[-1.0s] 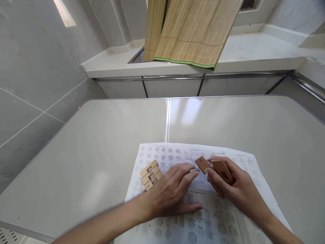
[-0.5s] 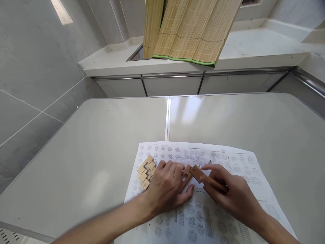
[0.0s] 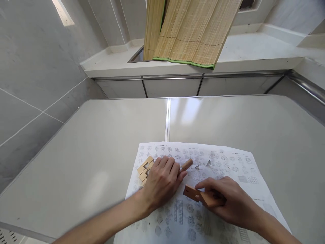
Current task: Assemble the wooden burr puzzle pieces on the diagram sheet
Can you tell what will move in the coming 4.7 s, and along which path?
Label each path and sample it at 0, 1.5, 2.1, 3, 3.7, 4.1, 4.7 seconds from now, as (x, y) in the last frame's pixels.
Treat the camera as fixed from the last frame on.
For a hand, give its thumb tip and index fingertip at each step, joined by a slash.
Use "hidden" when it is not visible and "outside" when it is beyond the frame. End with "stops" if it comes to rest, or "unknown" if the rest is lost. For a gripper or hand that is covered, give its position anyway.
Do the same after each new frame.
dark wooden slotted puzzle piece: (185, 167) (198, 181) (188, 168) (196, 171) (189, 161) (190, 161) (190, 173)
dark wooden notched puzzle piece: (211, 199) (212, 170) (197, 160) (189, 174) (185, 165) (185, 164) (192, 170)
dark wooden notched puzzle piece: (196, 195) (198, 203) (198, 203) (198, 203) (196, 200) (200, 197) (210, 175)
left hand: (185, 172)/(178, 176) (192, 185)/(196, 185) (186, 173)/(190, 168) (188, 179)/(190, 183) (181, 169)/(185, 172) (181, 168)/(186, 172) (187, 178)/(186, 179)
right hand: (205, 193)/(199, 194) (209, 177)/(203, 156) (208, 173)/(194, 161) (198, 187)/(200, 198) (193, 202)/(198, 198) (200, 200)/(201, 206) (219, 185)/(204, 157)

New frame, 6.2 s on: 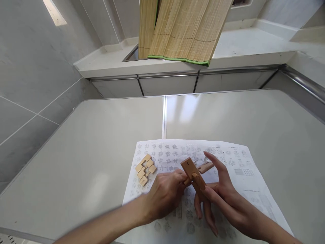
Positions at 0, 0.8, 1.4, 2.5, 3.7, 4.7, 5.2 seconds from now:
dark wooden slotted puzzle piece: (202, 169) (198, 168) (240, 140) (235, 139) stops
dark wooden notched puzzle piece: (196, 176) (195, 169) (236, 138) (232, 137) stops
dark wooden notched puzzle piece: (194, 176) (197, 169) (237, 142) stops
light wooden notched block: (141, 169) (141, 169) (141, 169) (141, 169) (185, 158) (187, 161) (188, 160)
light wooden notched block: (146, 169) (146, 169) (146, 169) (146, 169) (189, 160) (202, 162) (207, 156)
left hand: (184, 182)/(188, 184) (186, 181)/(190, 182) (186, 181)/(190, 178) (189, 184)/(195, 185) (192, 162)/(181, 158) (194, 176)/(186, 147) (194, 175)/(187, 147)
right hand: (204, 187)/(201, 157) (208, 175)/(206, 152) (245, 144)/(252, 132) (204, 176)/(196, 183) (207, 173)/(197, 175) (203, 168)/(203, 165) (208, 161)/(202, 156)

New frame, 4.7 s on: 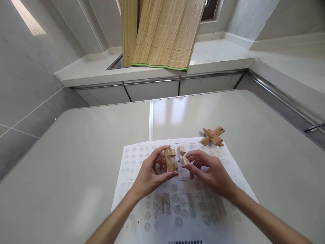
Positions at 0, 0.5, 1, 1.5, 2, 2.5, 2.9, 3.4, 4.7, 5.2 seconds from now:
light wooden notched block: (171, 160) (172, 160) (173, 161) (176, 167) (168, 158) (170, 161) (164, 162) (167, 163) (179, 180) (188, 197)
light wooden notched block: (183, 159) (187, 153) (183, 159) (177, 164) (167, 157) (169, 160) (169, 160) (166, 157) (179, 173) (186, 190)
light wooden notched block: (181, 151) (181, 151) (181, 151) (181, 151) (181, 151) (181, 151) (177, 157) (185, 161) (187, 181) (190, 199)
left hand: (178, 174)/(170, 147) (178, 173)/(170, 147) (178, 173)/(171, 148) (182, 183)/(176, 155) (176, 169)/(165, 148) (177, 174)/(168, 153) (164, 160)/(167, 162) (174, 176)/(163, 153) (183, 202)/(182, 165) (192, 229)/(197, 185)
right hand: (185, 165)/(186, 162) (188, 158)/(184, 154) (190, 157)/(183, 154) (183, 165)/(182, 164) (185, 160)/(182, 156) (177, 170)/(176, 164) (178, 167)/(177, 163) (187, 162)/(188, 162) (188, 187)/(176, 179) (191, 206)/(178, 183)

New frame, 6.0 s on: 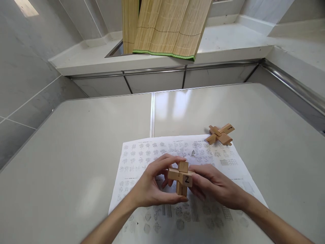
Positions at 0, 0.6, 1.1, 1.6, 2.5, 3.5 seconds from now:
light wooden notched block: (182, 180) (195, 141) (199, 139) (201, 144) stops
light wooden notched block: (178, 176) (195, 141) (199, 139) (201, 144) stops
light wooden notched block: (185, 179) (197, 146) (202, 141) (202, 145) stops
left hand: (187, 203)/(188, 162) (178, 167)/(172, 149) (176, 164)/(176, 159) (147, 239)/(150, 235) (138, 230)/(140, 233) (140, 231)/(140, 234)
right hand: (188, 174)/(197, 194) (199, 144)/(197, 158) (205, 140)/(203, 150) (208, 197)/(212, 208) (226, 241)/(224, 236) (229, 240)/(225, 232)

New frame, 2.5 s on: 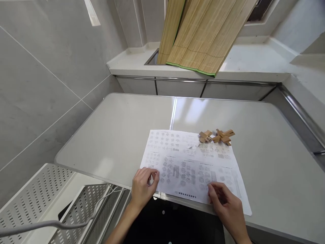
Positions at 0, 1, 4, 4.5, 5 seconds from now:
black smartphone: (65, 211) (65, 211) (30, 217) (3, 239) hidden
left hand: (158, 173)/(158, 176) (159, 174)/(158, 176) (46, 219)/(47, 207) (3, 227)/(17, 215) unknown

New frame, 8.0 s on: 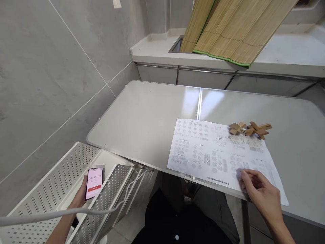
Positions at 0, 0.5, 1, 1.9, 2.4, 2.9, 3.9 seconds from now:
light wooden notched block: (237, 128) (237, 128) (237, 128) (236, 126) (219, 161) (220, 167) (221, 167)
light wooden notched block: (237, 128) (237, 128) (237, 128) (236, 126) (219, 161) (220, 167) (221, 167)
light wooden notched block: (238, 129) (238, 129) (238, 129) (237, 128) (219, 162) (220, 167) (222, 167)
black smartphone: (94, 183) (103, 175) (110, 168) stops
right hand: (241, 173)/(241, 175) (241, 172)/(241, 174) (241, 170)/(238, 172) (240, 127)/(238, 138) (229, 168)/(223, 173) (230, 171)/(221, 178) (225, 169)/(222, 167)

